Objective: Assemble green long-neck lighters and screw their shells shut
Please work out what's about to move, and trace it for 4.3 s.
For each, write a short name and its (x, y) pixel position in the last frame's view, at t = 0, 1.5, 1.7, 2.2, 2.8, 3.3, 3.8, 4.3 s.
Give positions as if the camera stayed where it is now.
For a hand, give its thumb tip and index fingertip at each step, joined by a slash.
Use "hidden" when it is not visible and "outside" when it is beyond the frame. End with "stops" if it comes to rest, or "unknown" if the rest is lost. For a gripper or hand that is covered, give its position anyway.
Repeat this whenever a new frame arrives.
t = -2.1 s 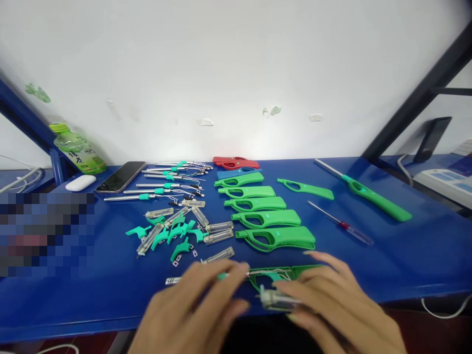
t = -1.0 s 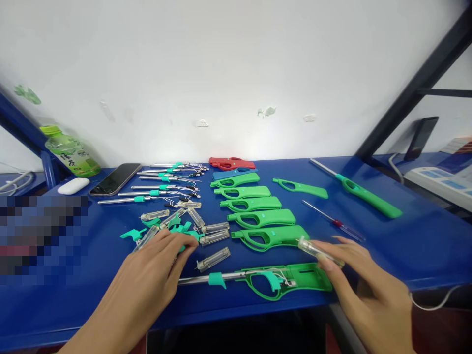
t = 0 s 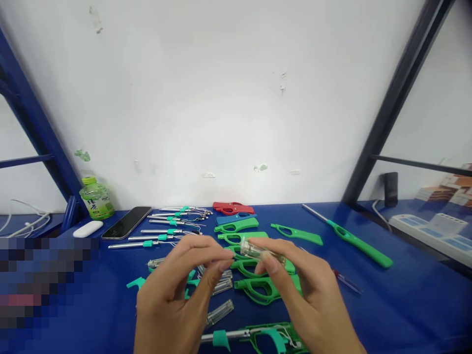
clear lighter fuel tank: (262, 254) (246, 276) (260, 266) (320, 304) (316, 313) (312, 314) stops
green long-neck lighter body: (258, 335) (258, 335) (258, 335) (288, 336) (285, 342) (286, 339) stops
small metal clip: (235, 259) (225, 270) (240, 262) hidden hidden hidden hidden hidden
left hand: (221, 257)/(234, 264) (211, 271)/(196, 330) (226, 265)/(218, 295) (273, 314)/(284, 326) (274, 321)/(286, 324) (278, 314)/(291, 317) (280, 313)/(294, 320) (280, 315)/(295, 320)
right hand: (263, 256)/(248, 243) (256, 286)/(238, 263) (272, 274)/(250, 254) (332, 292)/(321, 313) (313, 307)/(305, 313) (310, 312)/(303, 312) stops

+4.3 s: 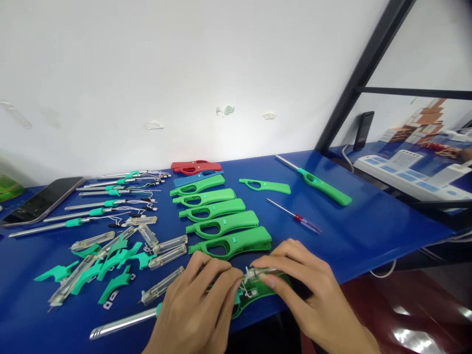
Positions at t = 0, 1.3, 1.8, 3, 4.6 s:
green long-neck lighter body: (240, 298) (240, 298) (242, 296) (237, 291) (212, 298)
green lighter shell cover: (265, 185) (265, 185) (265, 185) (265, 185) (283, 273)
left hand: (231, 278)/(246, 281) (232, 279)/(245, 284) (232, 281)/(244, 276) (245, 299)/(250, 290) (177, 307)/(197, 281)
right hand: (264, 272)/(253, 271) (272, 274)/(251, 264) (269, 273)/(260, 266) (275, 270)/(264, 255) (304, 287)/(284, 253)

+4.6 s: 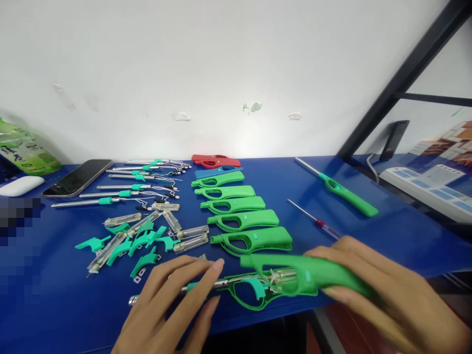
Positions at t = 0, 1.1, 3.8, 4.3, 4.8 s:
green long-neck lighter body: (240, 286) (237, 287) (245, 315) (219, 301) (213, 297)
green lighter shell cover: (306, 273) (272, 286) (284, 314) (246, 296) (249, 286)
right hand: (330, 290)/(309, 254) (283, 298)/(270, 263) (282, 315)/(271, 285) (279, 295)/(254, 287) (325, 254)/(313, 240)

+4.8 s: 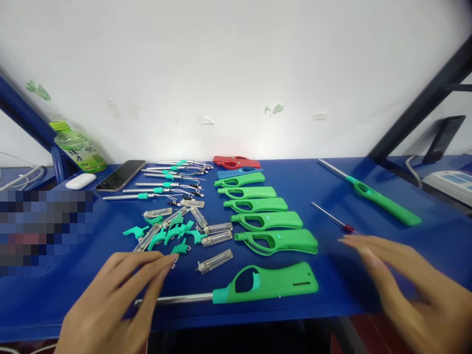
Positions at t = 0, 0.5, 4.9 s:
left hand: (161, 275)/(179, 262) (184, 242)/(186, 237) (311, 271)/(327, 288)
right hand: (356, 259)/(341, 244) (346, 242)/(343, 230) unknown

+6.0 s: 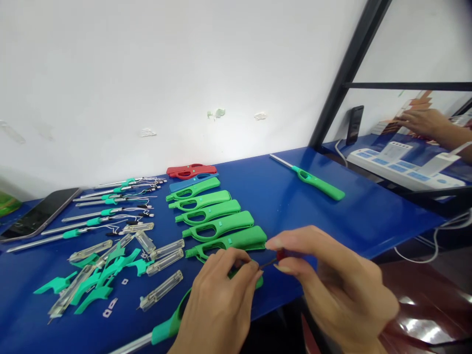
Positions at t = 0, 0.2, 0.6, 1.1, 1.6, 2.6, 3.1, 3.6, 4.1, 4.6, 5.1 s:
green lighter shell cover: (218, 290) (225, 287) (231, 290) stops
red-handled screwdriver: (278, 256) (277, 252) (256, 254) (255, 256) (258, 252) (254, 261) (252, 262) (252, 263) (258, 265) (252, 268) (255, 254)
left hand: (252, 271)/(260, 269) (257, 277)/(261, 265) (242, 297)/(253, 281) (243, 294)/(252, 273) stops
right hand: (280, 253)/(277, 247) (282, 245)/(269, 231) (262, 250)/(242, 243) (260, 245)/(252, 239) (264, 246)/(248, 227) (267, 250)/(250, 239) (271, 243)/(252, 239) (261, 253)/(250, 244) (275, 253)/(251, 238) (261, 256)/(257, 246) (267, 246)/(249, 228)

